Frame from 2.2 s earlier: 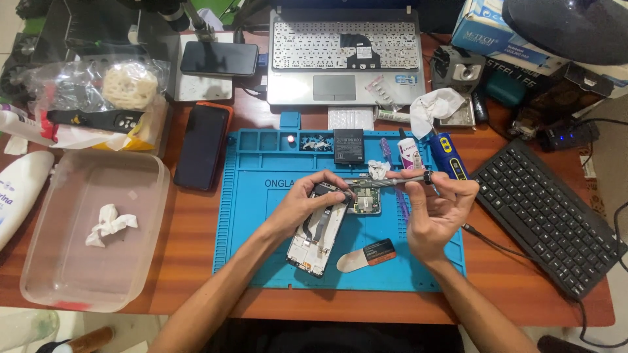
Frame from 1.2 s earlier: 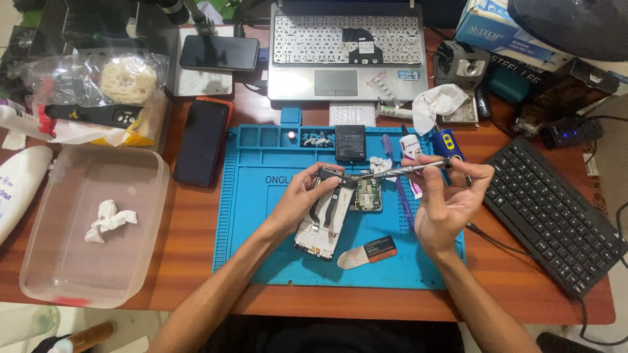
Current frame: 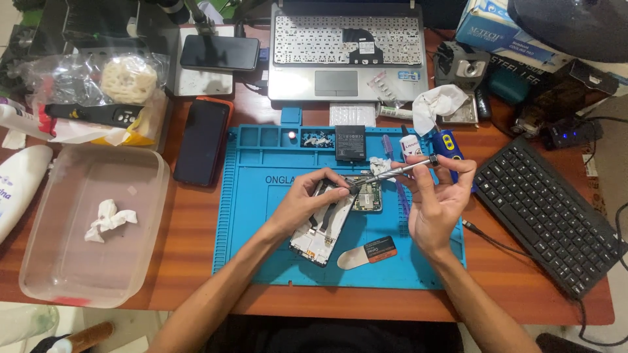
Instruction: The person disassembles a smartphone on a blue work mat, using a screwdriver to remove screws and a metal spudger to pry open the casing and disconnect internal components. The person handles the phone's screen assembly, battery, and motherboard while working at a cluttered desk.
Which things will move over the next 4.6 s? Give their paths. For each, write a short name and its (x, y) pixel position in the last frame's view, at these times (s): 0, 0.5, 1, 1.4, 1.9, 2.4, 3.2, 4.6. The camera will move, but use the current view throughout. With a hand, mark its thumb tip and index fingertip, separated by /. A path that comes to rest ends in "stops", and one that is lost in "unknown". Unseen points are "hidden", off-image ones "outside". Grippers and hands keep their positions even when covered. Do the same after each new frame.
phone screen assembly with flex cables: (324, 223) (323, 223) (323, 225) (323, 225) (324, 217) (328, 193) (339, 199) (339, 225)
silver precision screwdriver: (394, 173) (395, 177) (394, 183) (393, 185) (408, 177) (396, 172) (388, 183) (387, 188)
left hand: (348, 196)/(347, 189) (350, 199)/(350, 194) (351, 201)/(352, 197) (351, 203)/(351, 198) (333, 197)/(332, 162) (340, 183)/(345, 165) (336, 197)/(347, 190) (352, 192)/(351, 197)
right hand: (420, 166)/(442, 160) (417, 173)/(441, 165) (412, 175)/(436, 172) (408, 177)/(437, 176) (436, 167)/(458, 160) (401, 174)/(402, 161) (356, 195)/(351, 186) (362, 195)/(360, 186)

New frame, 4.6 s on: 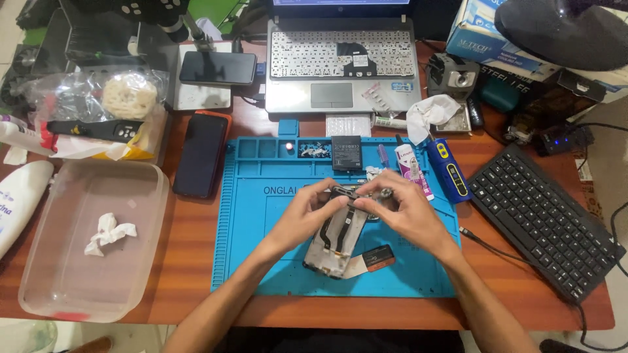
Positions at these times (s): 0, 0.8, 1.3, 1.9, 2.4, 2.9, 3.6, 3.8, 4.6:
phone screen assembly with flex cables: (337, 233) (333, 234) (327, 239) (327, 239) (327, 238) (327, 236) (329, 235) (317, 219) (267, 168)
silver precision screwdriver: (383, 195) (414, 193) (389, 203) (383, 205) (375, 198) (377, 204) (376, 193) (392, 187) (349, 198)
left hand: (348, 200)/(347, 205) (345, 202)/(346, 203) (347, 203)/(349, 202) (348, 204)/(349, 203) (350, 205)/(354, 203) (345, 201)/(347, 200) (347, 202)/(350, 199) (335, 186)/(337, 182) (255, 137)/(255, 129)
right hand: (358, 203)/(356, 194) (399, 193)/(411, 188) (386, 196)/(406, 193) (370, 204)/(399, 202) (377, 197)/(394, 197) (376, 203)/(399, 206) (362, 195)/(395, 179) (378, 190)/(389, 179) (339, 202)/(337, 195)

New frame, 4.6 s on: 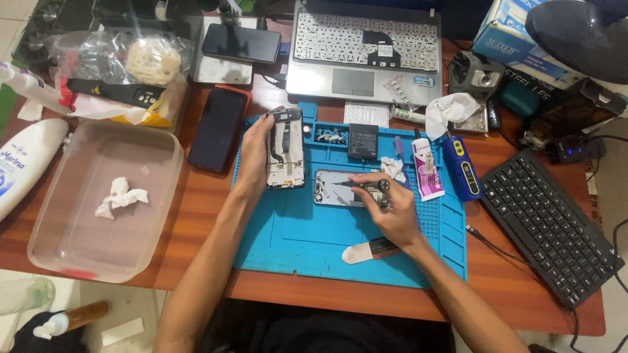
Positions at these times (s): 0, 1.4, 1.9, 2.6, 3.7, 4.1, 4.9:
phone screen assembly with flex cables: (285, 148) (281, 147) (281, 147) (283, 149) (287, 167) (290, 168) (287, 156)
silver precision screwdriver: (365, 184) (372, 190) (341, 208) (338, 199) (375, 178) (377, 175) (380, 174)
tiny black phone component: hidden (322, 186) (322, 186) (322, 186) (343, 185) (344, 183) (346, 176)
left hand: (278, 115)/(275, 108) (271, 119)/(276, 114) (272, 119)/(275, 113) (275, 121)/(277, 115) (283, 134)/(281, 126) (280, 134)/(277, 127) (343, 180)/(343, 184)
right hand: (354, 188)/(354, 180) (366, 188)/(360, 185) (338, 212)/(321, 195) (346, 194)/(328, 187) (346, 186)/(344, 184) (350, 185)/(346, 182) (351, 180)/(348, 178)

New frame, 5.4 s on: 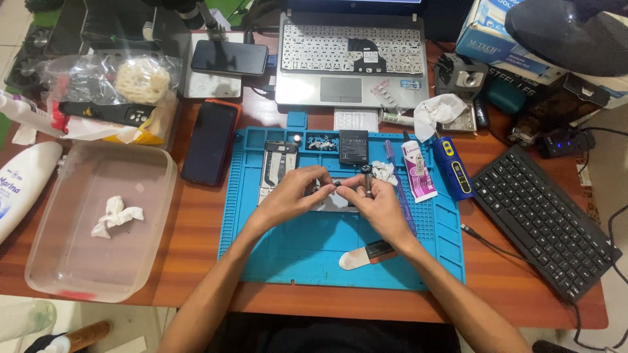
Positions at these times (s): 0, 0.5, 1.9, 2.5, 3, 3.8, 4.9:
silver precision screwdriver: (368, 181) (360, 185) (366, 180) (351, 192) (355, 187) (362, 186) (370, 188)
tiny black phone component: (337, 183) (330, 181) (334, 187) (325, 168) (329, 173) hidden hidden
left hand: (333, 185)/(332, 191) (326, 182)/(327, 185) (330, 187)/(334, 189) (319, 169)/(322, 176) (323, 173)/(325, 178) (331, 180)/(333, 185) (277, 158)/(264, 140)
right hand: (339, 191)/(340, 184) (337, 193)/(337, 193) (343, 187)/(342, 189) (336, 199)/(337, 199) (340, 191)/(341, 181) (354, 190)/(348, 180) (372, 193)/(365, 183)

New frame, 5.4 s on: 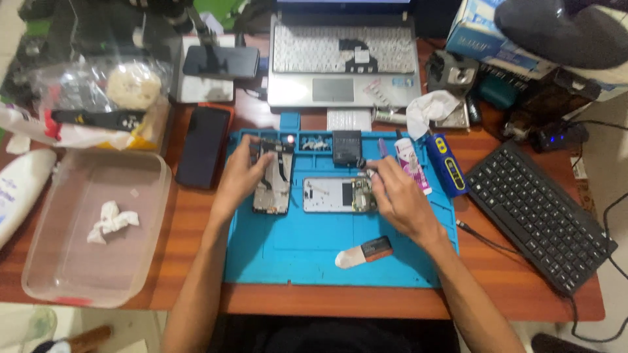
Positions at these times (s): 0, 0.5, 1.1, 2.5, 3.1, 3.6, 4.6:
phone screen assembly with flex cables: (274, 178) (275, 175) (270, 165) (293, 176) (316, 194) stops
silver precision screwdriver: (369, 170) (360, 216) (365, 188) (370, 171) (377, 170) (373, 173) (380, 171)
left hand: (276, 157)/(264, 143) (273, 151)/(268, 139) (266, 141)/(266, 134) (293, 146)/(308, 149) (337, 184)/(339, 179) (338, 185)/(340, 180) (335, 177)/(338, 174)
right hand: (375, 176)/(364, 170) (359, 212)/(342, 204) (357, 191)/(349, 182) (369, 169)/(368, 162) (374, 170)/(372, 163) (369, 171)/(368, 164) (383, 169)/(380, 165)

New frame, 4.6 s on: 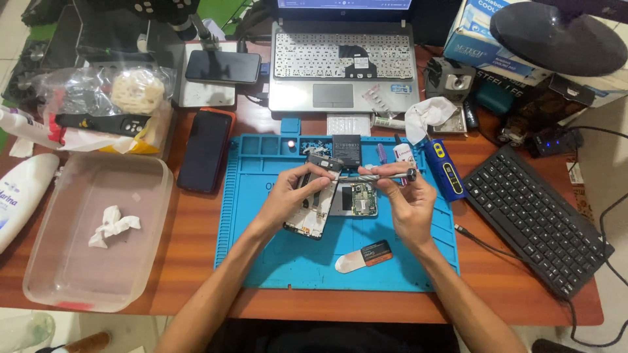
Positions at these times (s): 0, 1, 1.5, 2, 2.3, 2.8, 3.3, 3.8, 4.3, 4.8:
phone screen assembly with flex cables: (312, 197) (317, 202) (321, 202) (327, 216) (327, 219) (325, 215) (325, 180) (322, 190) (320, 190) (294, 168)
silver precision screwdriver: (377, 177) (377, 180) (378, 178) (377, 189) (369, 191) (357, 185) (357, 139) (352, 154) (349, 156) (359, 139)
left hand: (333, 183)/(336, 180) (336, 183)/(336, 188) (332, 179)/(336, 168) (339, 194)/(346, 175) (340, 197)/(347, 178) (339, 190)/(346, 173) (336, 159)/(341, 145) (336, 169)/(339, 154) (332, 168)/(336, 151) (302, 151)/(298, 131)
right hand: (380, 176)/(377, 172) (372, 179)/(370, 174) (376, 178)/(382, 172) (376, 190)/(399, 190) (363, 189)/(374, 194) (344, 185)/(362, 184) (358, 141)/(366, 133) (341, 157)/(353, 153) (343, 158)/(356, 153) (362, 145)/(357, 130)

